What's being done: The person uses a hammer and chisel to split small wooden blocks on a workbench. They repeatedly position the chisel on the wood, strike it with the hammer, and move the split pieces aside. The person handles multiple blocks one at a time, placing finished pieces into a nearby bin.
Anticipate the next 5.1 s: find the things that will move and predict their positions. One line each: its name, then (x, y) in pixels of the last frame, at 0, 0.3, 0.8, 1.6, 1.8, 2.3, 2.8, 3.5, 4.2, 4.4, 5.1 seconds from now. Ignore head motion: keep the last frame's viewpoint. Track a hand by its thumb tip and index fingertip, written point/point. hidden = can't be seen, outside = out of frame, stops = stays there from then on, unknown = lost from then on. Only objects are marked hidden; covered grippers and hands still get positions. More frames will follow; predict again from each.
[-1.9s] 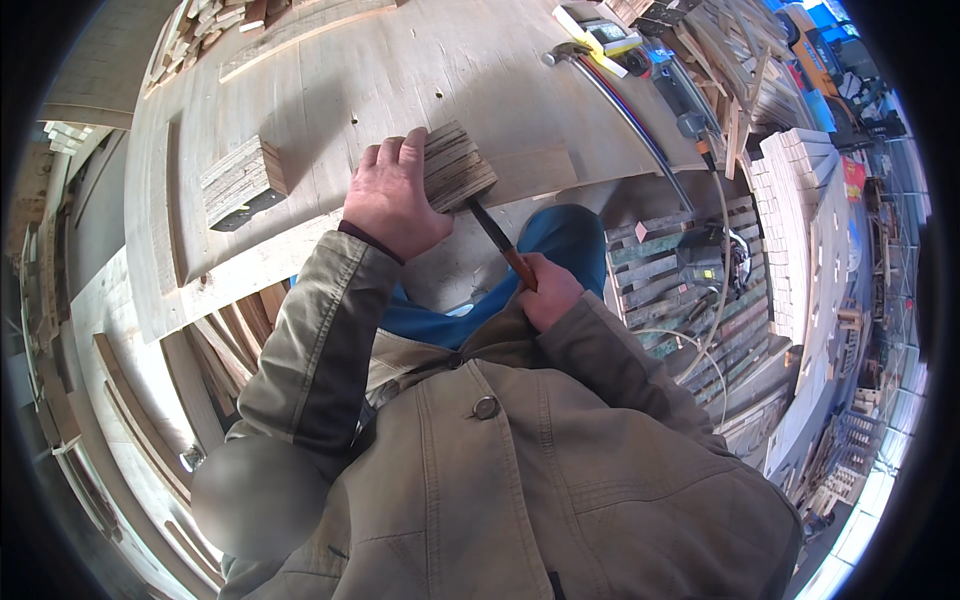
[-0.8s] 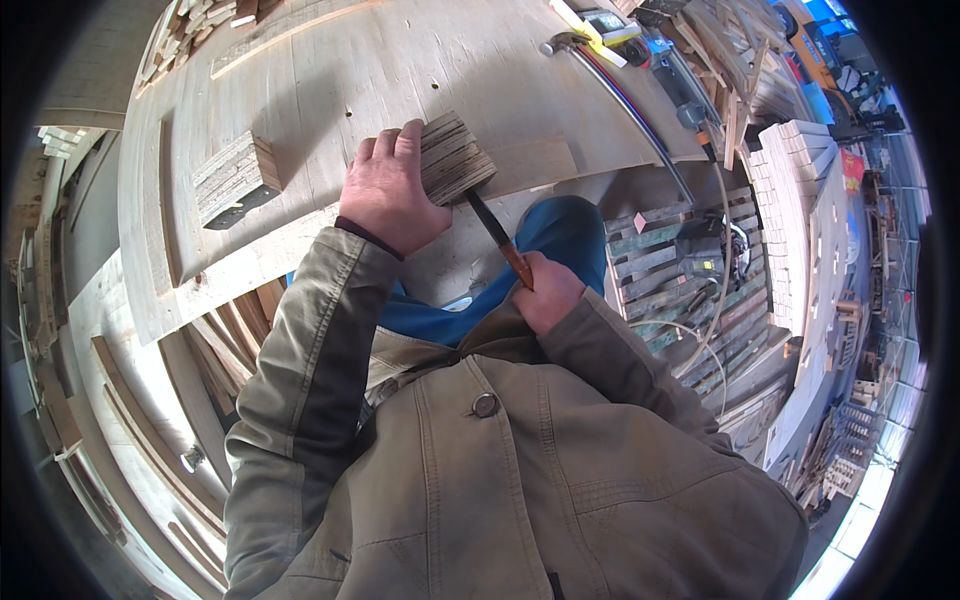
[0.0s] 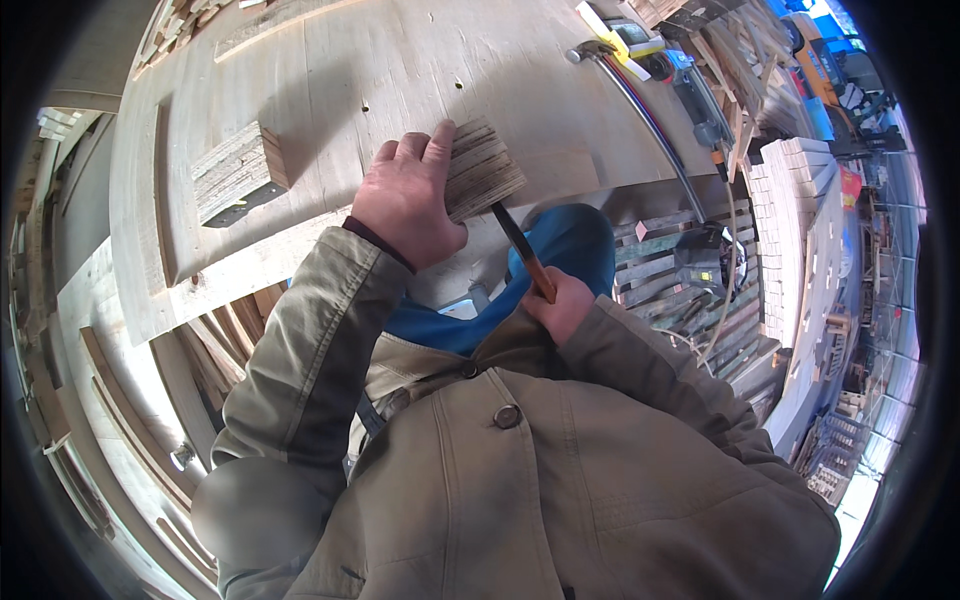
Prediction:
orange-handled pliers: (526, 252) (528, 261) (521, 265) (495, 252) (497, 251) (512, 250) (524, 249) (511, 258) (495, 252) (497, 251) (523, 247)
right hand: (524, 302)/(534, 296) (523, 312)/(529, 304) (506, 316)/(514, 311) (472, 308)/(481, 301) (483, 308)/(489, 293) (513, 306)/(515, 284) (529, 302)/(535, 290) (499, 311)/(502, 304) (481, 309)/(485, 296) (487, 310)/(488, 291) (534, 296)/(534, 280)

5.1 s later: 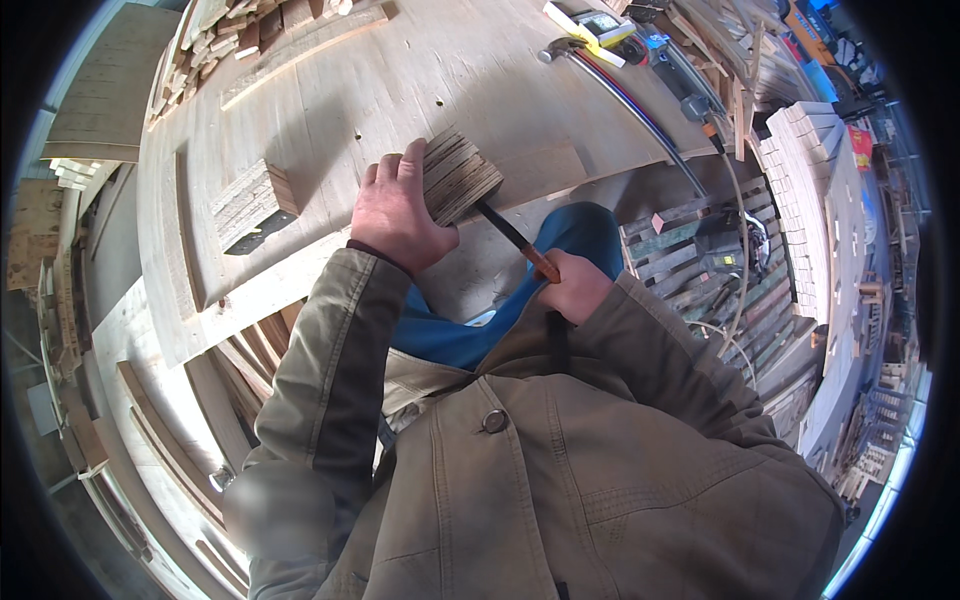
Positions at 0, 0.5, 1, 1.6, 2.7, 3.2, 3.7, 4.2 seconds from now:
orange-handled pliers: (525, 247) (511, 255) (495, 255) (507, 255) (487, 241) (489, 233) (508, 247) (529, 257)
right hand: (541, 294)/(540, 279) (516, 311)/(517, 298) (489, 313)/(490, 302) (495, 310)/(489, 281) (453, 281)/(463, 264) (452, 279)/(462, 262) (490, 298)/(489, 283) (545, 297)/(536, 272)

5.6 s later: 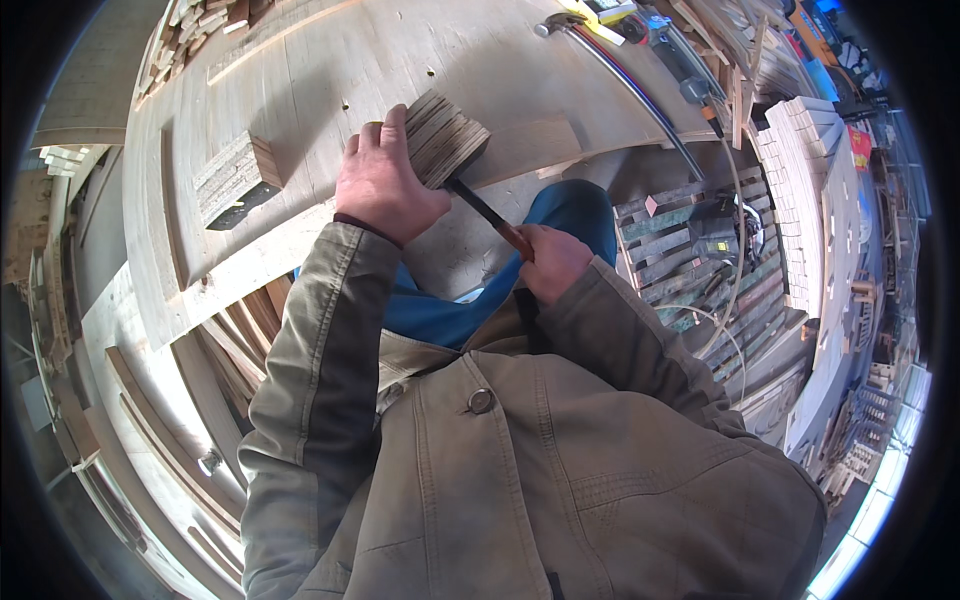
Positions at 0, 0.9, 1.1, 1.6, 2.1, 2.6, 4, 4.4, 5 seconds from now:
orange-handled pliers: (498, 222) (504, 216) (508, 215) (510, 219) (508, 220) (507, 240) (489, 229) (493, 233) (476, 223)
right hand: (526, 257)/(516, 237) (539, 252)/(539, 243) (542, 256)/(546, 246) (528, 263)/(537, 252) (517, 266)/(534, 261) (511, 285)/(520, 281) (497, 279)/(502, 268) (500, 283)/(496, 257) (453, 274)/(454, 257)

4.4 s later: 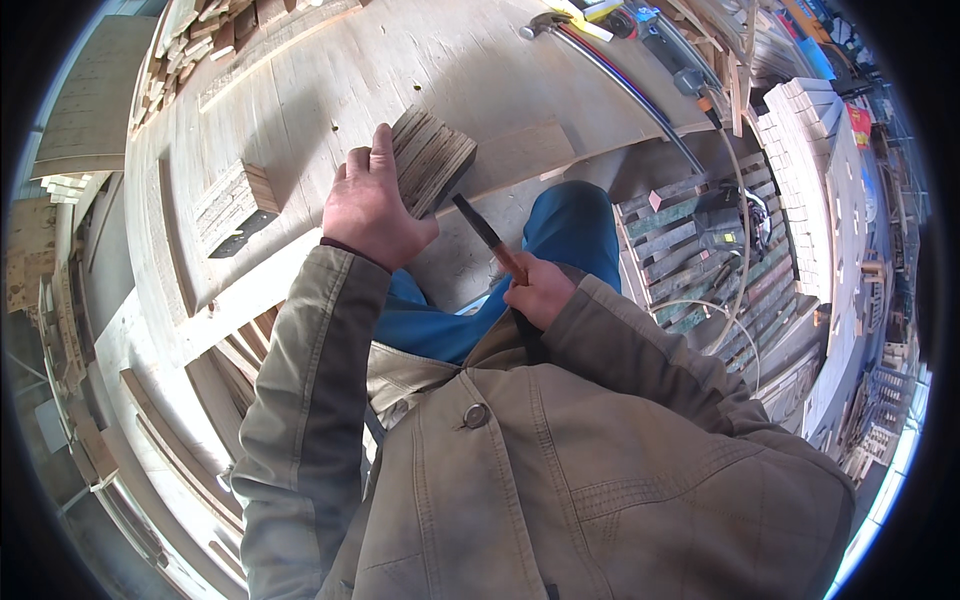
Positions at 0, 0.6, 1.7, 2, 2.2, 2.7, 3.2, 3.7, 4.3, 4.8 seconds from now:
orange-handled pliers: (494, 243) (474, 235) (464, 223) (461, 221) (459, 220) (460, 221) (464, 216) (476, 223) (501, 243) (535, 234)
left hand: (421, 216)/(376, 126) (426, 213)/(374, 127) (425, 194)/(371, 125) (425, 196)/(370, 126) (427, 198)/(370, 125) (428, 207)/(369, 128) (429, 205)/(365, 129) (425, 207)/(371, 127) (425, 206)/(371, 124) (435, 213)/(378, 128)
right hand: (503, 293)/(498, 266) (454, 287)/(455, 269) (434, 271)/(440, 270) (428, 268)/(434, 267) (428, 267)/(434, 266) (429, 270)/(437, 262) (431, 271)/(443, 253) (457, 282)/(463, 262) (519, 284)/(511, 247) (537, 282)/(521, 247)

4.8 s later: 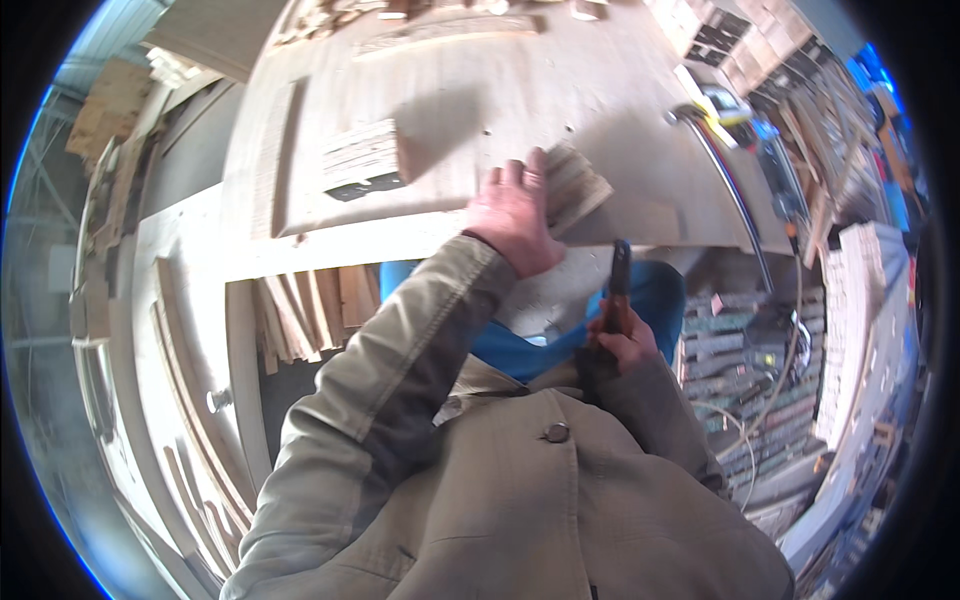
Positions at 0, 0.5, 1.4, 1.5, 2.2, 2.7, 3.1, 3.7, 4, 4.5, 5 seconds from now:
layered plywood block with a black face: (570, 187) (566, 187) (557, 194) (555, 193) (548, 190) (656, 32) outside outside stops
orange-handled pliers: (617, 295) (624, 289) (670, 192) (667, 192) (668, 188) stops
left hand: (549, 243)/(528, 150) (549, 243)/(523, 151) (537, 246)/(517, 150) (535, 245)/(518, 150) (519, 231)/(504, 151) (609, 58)/outside outside outside outside outside (297, 149)/(273, 115)
right hand: (604, 338)/(599, 302) (610, 327)/(611, 300) (671, 226)/(685, 200) (671, 223)/(682, 199) (669, 213)/(681, 192) (671, 211)/(683, 197) (666, 209)/(681, 193) stops

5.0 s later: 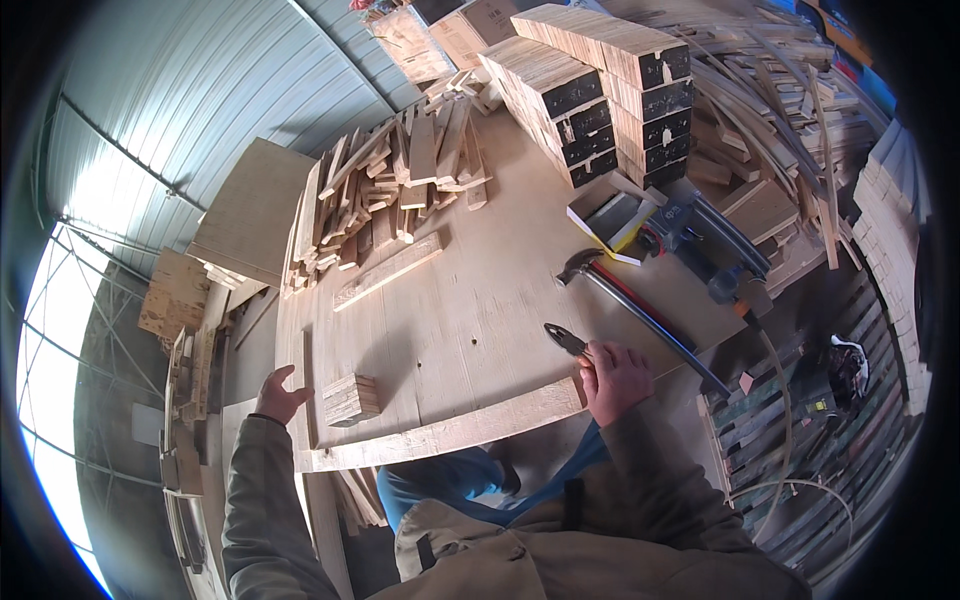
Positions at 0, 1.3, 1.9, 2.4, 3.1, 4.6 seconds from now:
layered plywood block with a black face: (351, 399) (359, 395) (372, 378) (407, 364) (409, 355) (414, 360)
orange-handled pliers: (574, 346) (610, 325) (607, 330) (603, 333) (600, 333) (583, 340)
left hand: (310, 393)/(290, 368) (363, 417)/(339, 374) (381, 403)/(352, 362) (422, 395)/(386, 354) (412, 381)/(384, 339) (414, 390)/(383, 345)
right hand: (585, 368)/(593, 345) (618, 350)/(625, 320) (612, 352)/(621, 324) (608, 357)/(618, 329) (606, 356)/(615, 327) (590, 361)/(600, 340)

